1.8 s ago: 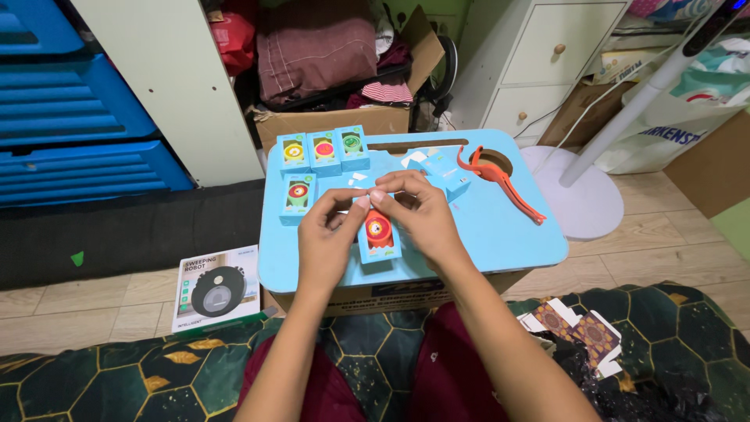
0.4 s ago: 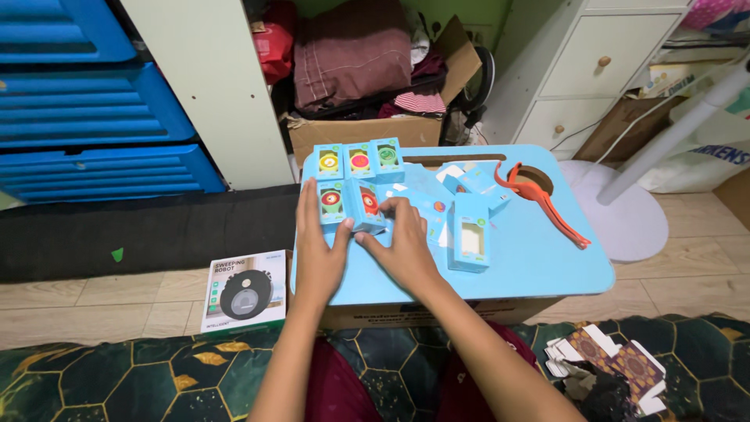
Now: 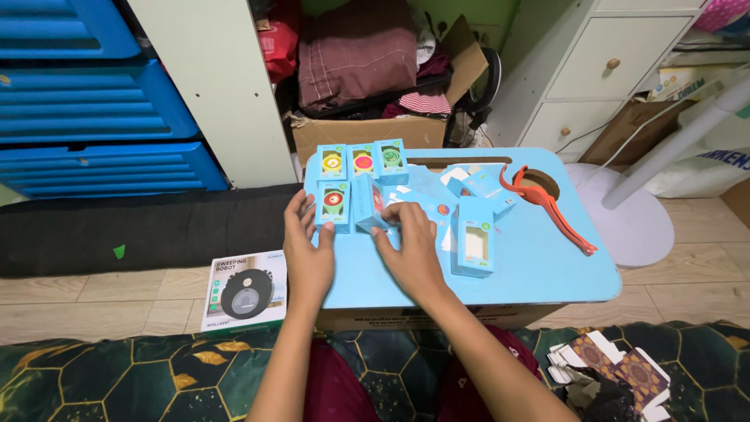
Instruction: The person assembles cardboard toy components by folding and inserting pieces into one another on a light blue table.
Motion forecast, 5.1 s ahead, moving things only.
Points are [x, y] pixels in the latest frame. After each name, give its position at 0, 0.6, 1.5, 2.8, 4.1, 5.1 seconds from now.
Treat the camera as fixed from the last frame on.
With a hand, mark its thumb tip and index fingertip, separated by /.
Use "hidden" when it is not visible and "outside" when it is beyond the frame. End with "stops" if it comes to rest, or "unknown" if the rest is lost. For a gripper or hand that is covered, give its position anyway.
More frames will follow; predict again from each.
light blue box with red watch: [368, 203] [365, 214] [382, 198] stops
orange light-up toy watch: [533, 195] [533, 195] [533, 195] [537, 171] [410, 226] [422, 233]
left hand: [330, 224]/[303, 192] [336, 222]/[315, 203] [352, 230]/[344, 200] [462, 225]/[454, 205] [384, 199]/[384, 188] [418, 191]/[420, 180]
right hand: [372, 232]/[386, 215] [361, 246]/[357, 207] [396, 246]/[397, 230] [537, 181]/[543, 178] [446, 194]/[454, 170] [446, 208]/[435, 179]

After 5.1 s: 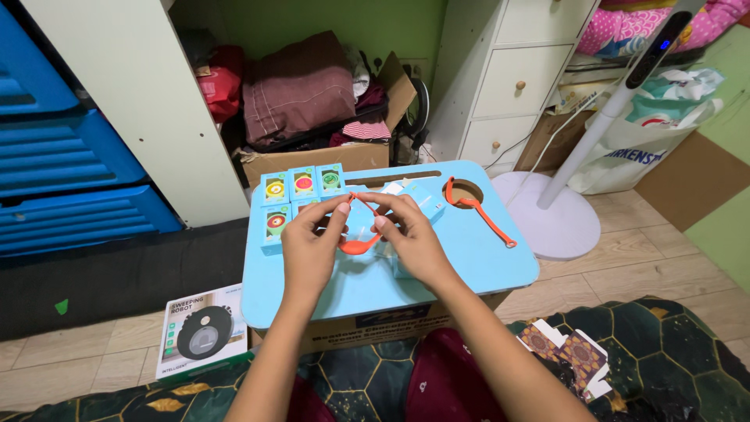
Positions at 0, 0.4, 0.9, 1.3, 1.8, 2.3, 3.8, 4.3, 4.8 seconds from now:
orange light-up toy watch: [356, 245] [358, 251] [364, 253] [365, 254] [361, 250] [356, 238] [384, 218] [422, 221] [421, 228]
left hand: [346, 207]/[349, 198] [356, 216]/[351, 198] [373, 226]/[366, 218] [368, 223]/[364, 222] [361, 220]/[370, 220] [350, 209]/[346, 198] [399, 242]/[376, 179] [436, 248]/[397, 189] [423, 249]/[412, 219]
right hand: [374, 220]/[361, 195] [370, 219]/[366, 215] [378, 212]/[370, 206] [383, 199]/[378, 199] [395, 191]/[383, 188] [368, 243]/[371, 236] [407, 209]/[384, 209] [449, 203]/[444, 202] [442, 209]/[436, 193]

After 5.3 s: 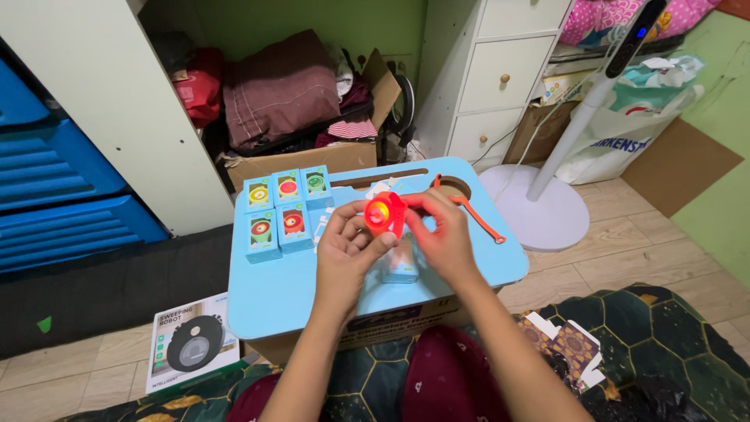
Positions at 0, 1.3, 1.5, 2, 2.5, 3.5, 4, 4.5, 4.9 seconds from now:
orange light-up toy watch: [383, 215] [372, 222] [374, 227] [383, 225] [440, 205] [376, 218] [374, 215] [365, 229] [363, 228]
light blue window box: [401, 263] [401, 263] [401, 263] [401, 263] [409, 235] [357, 252] stops
left hand: [391, 238]/[370, 206] [361, 232]/[359, 210] [370, 236]/[363, 211] [398, 252]/[385, 207] [433, 256]/[376, 203] [374, 276]/[349, 217] [379, 274]/[354, 219] [376, 266]/[352, 216] [378, 266]/[351, 218]
right hand: [405, 214]/[401, 202] [391, 227]/[381, 206] [396, 230]/[379, 205] [392, 227]/[387, 213] [431, 214]/[445, 189] [380, 204]/[379, 199] [368, 218]/[386, 208] [371, 241]/[384, 216] [361, 238]/[373, 223]

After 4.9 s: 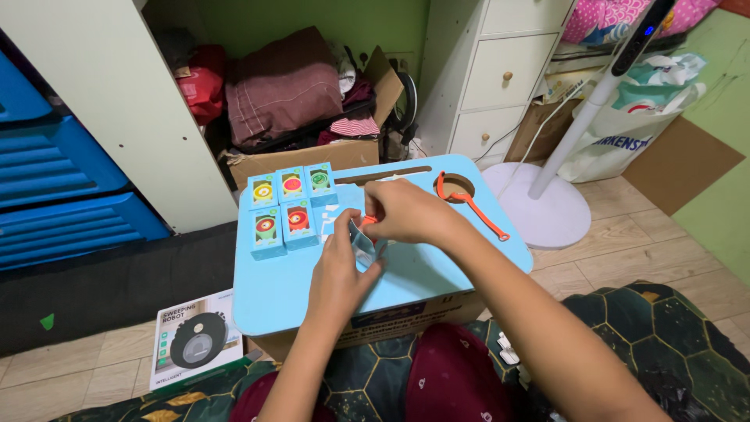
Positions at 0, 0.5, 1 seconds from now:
orange light-up toy watch: [368, 223] [367, 241] [363, 246]
light blue window box: [363, 245] [367, 244] [376, 237]
right hand: [366, 233]/[378, 218] [381, 225]/[382, 225] [401, 225]/[388, 218]

